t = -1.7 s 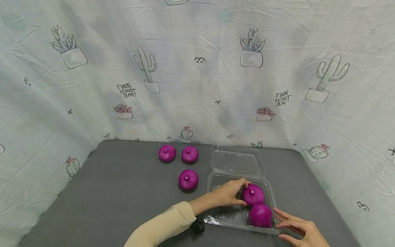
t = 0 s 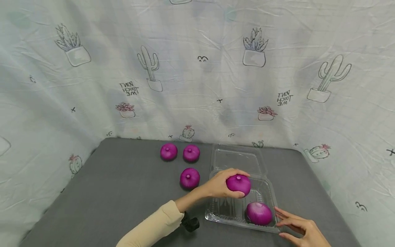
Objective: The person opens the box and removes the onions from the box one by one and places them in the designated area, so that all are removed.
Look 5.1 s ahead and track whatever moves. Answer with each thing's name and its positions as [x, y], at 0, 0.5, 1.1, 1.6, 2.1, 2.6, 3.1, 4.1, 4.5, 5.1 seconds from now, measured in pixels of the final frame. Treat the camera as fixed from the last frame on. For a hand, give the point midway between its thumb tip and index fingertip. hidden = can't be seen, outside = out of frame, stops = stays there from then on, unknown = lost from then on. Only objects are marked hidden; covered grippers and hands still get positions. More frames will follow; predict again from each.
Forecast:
purple onion: [238, 185] [217, 175] [186, 177] [165, 181] [162, 202] [166, 212] [166, 198] [166, 178] stops
left hand: [246, 187] [223, 178] [193, 178] [172, 182] [170, 205] [172, 216] [171, 202] [171, 179] [170, 175] [171, 179]

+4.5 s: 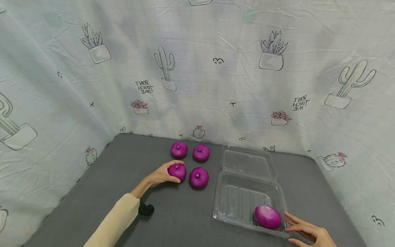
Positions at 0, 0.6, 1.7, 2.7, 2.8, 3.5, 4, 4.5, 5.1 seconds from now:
left hand: [179, 173] [180, 177] [180, 176] [164, 175] [161, 175] [167, 182] [195, 195] [224, 202] [251, 200]

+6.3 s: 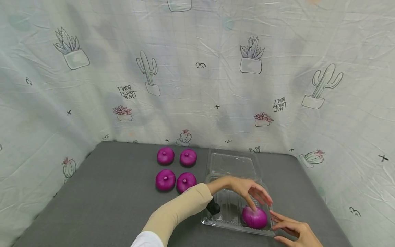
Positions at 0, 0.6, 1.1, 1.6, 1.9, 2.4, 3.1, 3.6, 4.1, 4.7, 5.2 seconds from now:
purple onion with pale patch: [254, 217] [250, 217] [254, 214] [251, 213] [252, 216] [255, 199] [240, 172] [217, 176] [215, 186] [212, 188] [210, 188]
left hand: [262, 208] [256, 204] [249, 212] [251, 212] [252, 215] [260, 202] [247, 178] [224, 179] [220, 188] [214, 190] [213, 185]

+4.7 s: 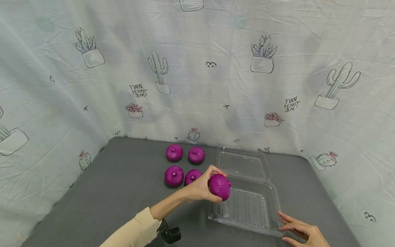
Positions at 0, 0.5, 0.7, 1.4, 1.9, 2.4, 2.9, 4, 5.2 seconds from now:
purple onion with pale patch: [219, 187] [217, 187] [217, 188] [188, 182] [162, 183] [148, 185] [147, 169] [154, 155] [157, 155]
left hand: [222, 189] [220, 184] [222, 188] [193, 182] [165, 185] [147, 187] [148, 169] [155, 155] [158, 156]

